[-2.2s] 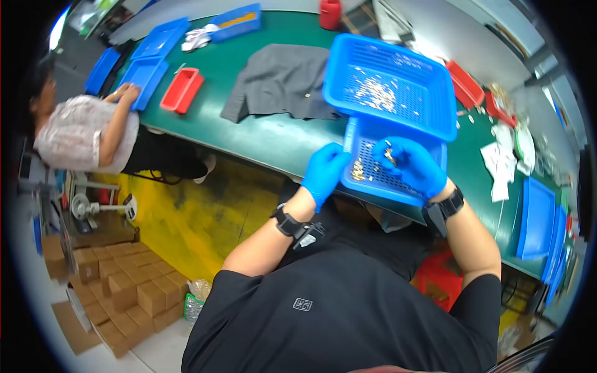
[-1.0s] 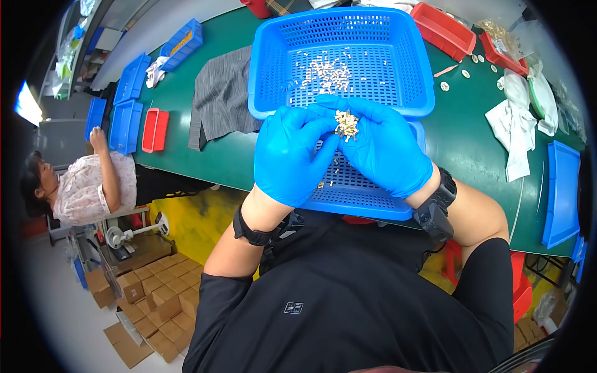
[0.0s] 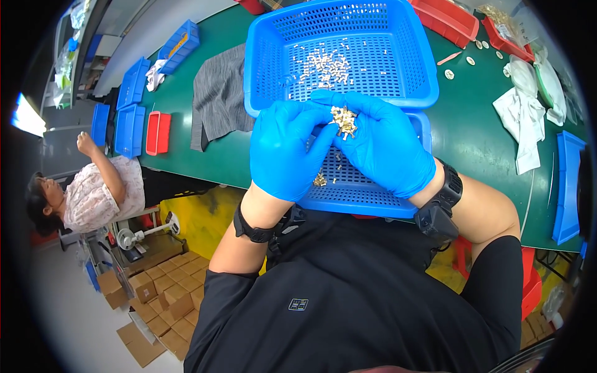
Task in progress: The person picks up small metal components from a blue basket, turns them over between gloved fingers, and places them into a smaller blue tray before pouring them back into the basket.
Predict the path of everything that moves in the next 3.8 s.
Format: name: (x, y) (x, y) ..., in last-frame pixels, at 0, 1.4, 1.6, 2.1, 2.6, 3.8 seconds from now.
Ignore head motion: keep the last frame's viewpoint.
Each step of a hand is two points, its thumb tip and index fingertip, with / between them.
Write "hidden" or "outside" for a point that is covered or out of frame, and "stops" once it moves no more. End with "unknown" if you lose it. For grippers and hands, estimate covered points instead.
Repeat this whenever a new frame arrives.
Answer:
handful of small gold metal components: (343, 121) (341, 129) (339, 130) (341, 132) stops
left hand: (329, 129)/(329, 118) (317, 139)/(311, 123) (308, 98)/(306, 79) (324, 129)/(330, 115) (322, 131)/(322, 120) (312, 135)/(307, 116)
right hand: (338, 122)/(322, 99) (330, 138)/(315, 103) (326, 127)/(309, 105) (329, 144)/(318, 114) (332, 141)/(316, 117) (343, 116)/(314, 107)

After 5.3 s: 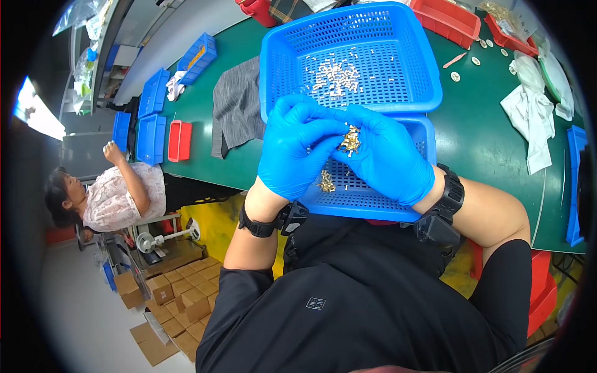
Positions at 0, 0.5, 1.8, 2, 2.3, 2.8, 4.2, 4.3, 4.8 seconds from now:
left hand: (335, 140)/(341, 127) (335, 138)/(335, 124) (313, 112)/(310, 96) (331, 138)/(339, 124) (336, 140)/(343, 127) (336, 141)/(342, 128) (338, 152)/(343, 137) (336, 153)/(341, 138) (342, 156)/(342, 143)
right hand: (334, 152)/(325, 122) (332, 145)/(320, 125) (343, 117)/(320, 119) (334, 147)/(324, 123) (343, 141)/(330, 115) (338, 129)/(321, 117) (353, 114)/(324, 112) (353, 115)/(325, 112) (346, 125)/(325, 119)

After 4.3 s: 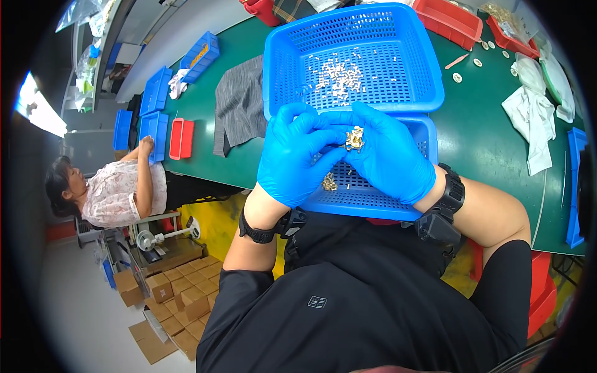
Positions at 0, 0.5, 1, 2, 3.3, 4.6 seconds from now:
left hand: (338, 152)/(343, 137) (344, 156)/(344, 142) (331, 143)/(329, 134) (311, 108)/(308, 94) (325, 136)/(325, 127) (332, 143)/(343, 133)
right hand: (355, 114)/(327, 111) (348, 124)/(327, 118) (336, 146)/(321, 125) (340, 125)/(318, 118) (340, 125)/(320, 116) (342, 153)/(330, 124)

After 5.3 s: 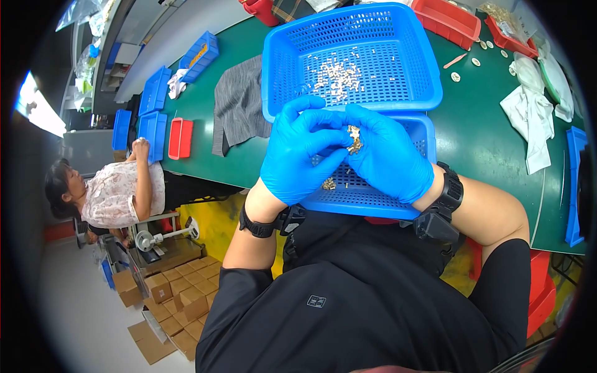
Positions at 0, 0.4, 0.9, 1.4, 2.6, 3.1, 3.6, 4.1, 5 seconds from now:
left hand: (337, 151)/(345, 140) (334, 143)/(341, 131) (337, 146)/(343, 133) (332, 146)/(335, 130) (339, 147)/(346, 135) (335, 145)/(338, 132) (327, 122)/(325, 104) (346, 159)/(349, 145) (327, 137)/(324, 128)
right hand: (342, 150)/(327, 125) (343, 148)/(328, 122) (340, 150)/(324, 127) (354, 106)/(323, 109) (341, 151)/(326, 122) (357, 105)/(322, 105) (354, 103)/(323, 106) (343, 139)/(326, 116) (342, 123)/(320, 115)

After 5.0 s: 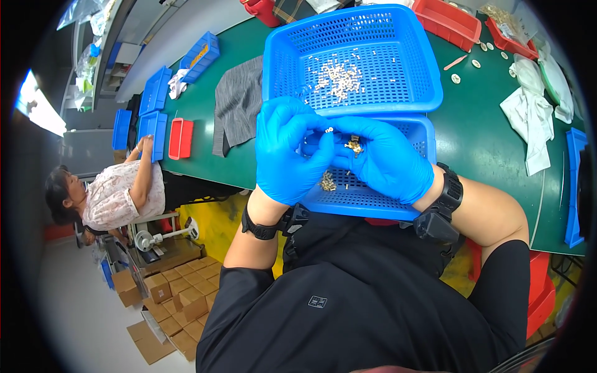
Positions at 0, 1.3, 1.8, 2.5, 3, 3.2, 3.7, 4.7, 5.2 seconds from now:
small gold metal component: hidden hidden hidden (329, 122) (330, 125) (325, 131) (315, 122) hidden hidden
left hand: (327, 139)/(324, 129) (345, 147)/(349, 133) (348, 144)/(347, 134) (328, 132)/(325, 125) (324, 134)/(324, 121) (325, 136)/(323, 124) (313, 124)/(311, 110) (339, 144)/(343, 130) (326, 133)/(328, 121)
right hand: (342, 124)/(320, 116) (343, 149)/(328, 121) (344, 150)/(329, 122) (337, 130)/(319, 114) (342, 123)/(319, 121) (342, 121)/(320, 123) (346, 110)/(318, 129) (343, 137)/(325, 110) (342, 118)/(320, 116)

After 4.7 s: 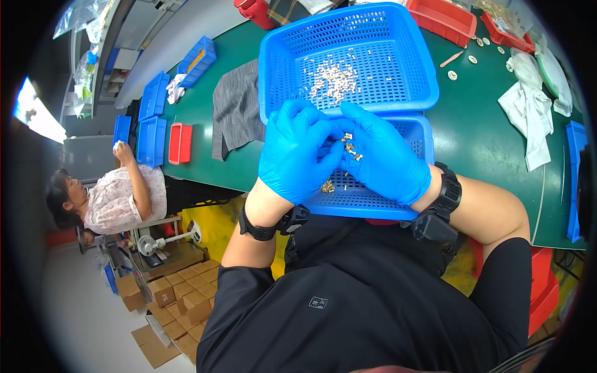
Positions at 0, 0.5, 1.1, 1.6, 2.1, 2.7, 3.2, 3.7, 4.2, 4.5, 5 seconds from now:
small gold metal component: hidden (328, 127) (321, 131) (302, 85) (315, 120) (317, 118) hidden hidden hidden hidden hidden
small gold metal component: hidden hidden hidden hidden hidden hidden hidden hidden (347, 133) (331, 122) (326, 131)
left hand: (336, 145)/(340, 131) (324, 134)/(325, 123) (323, 138)/(319, 124) (304, 99)/(299, 85) (322, 126)/(313, 114) (323, 124)/(312, 109) (332, 126)/(334, 115) (345, 142)/(346, 131) (335, 137)/(336, 126) (326, 129)/(324, 120) (320, 134)/(319, 125)
right hand: (340, 138)/(321, 111) (339, 119)/(316, 117) (346, 111)/(321, 120) (345, 109)/(315, 129) (347, 107)/(317, 121) (346, 109)/(317, 123) (348, 111)/(321, 115) (337, 152)/(327, 114) (338, 133)/(322, 115) (342, 118)/(319, 118) (345, 116)/(323, 116)

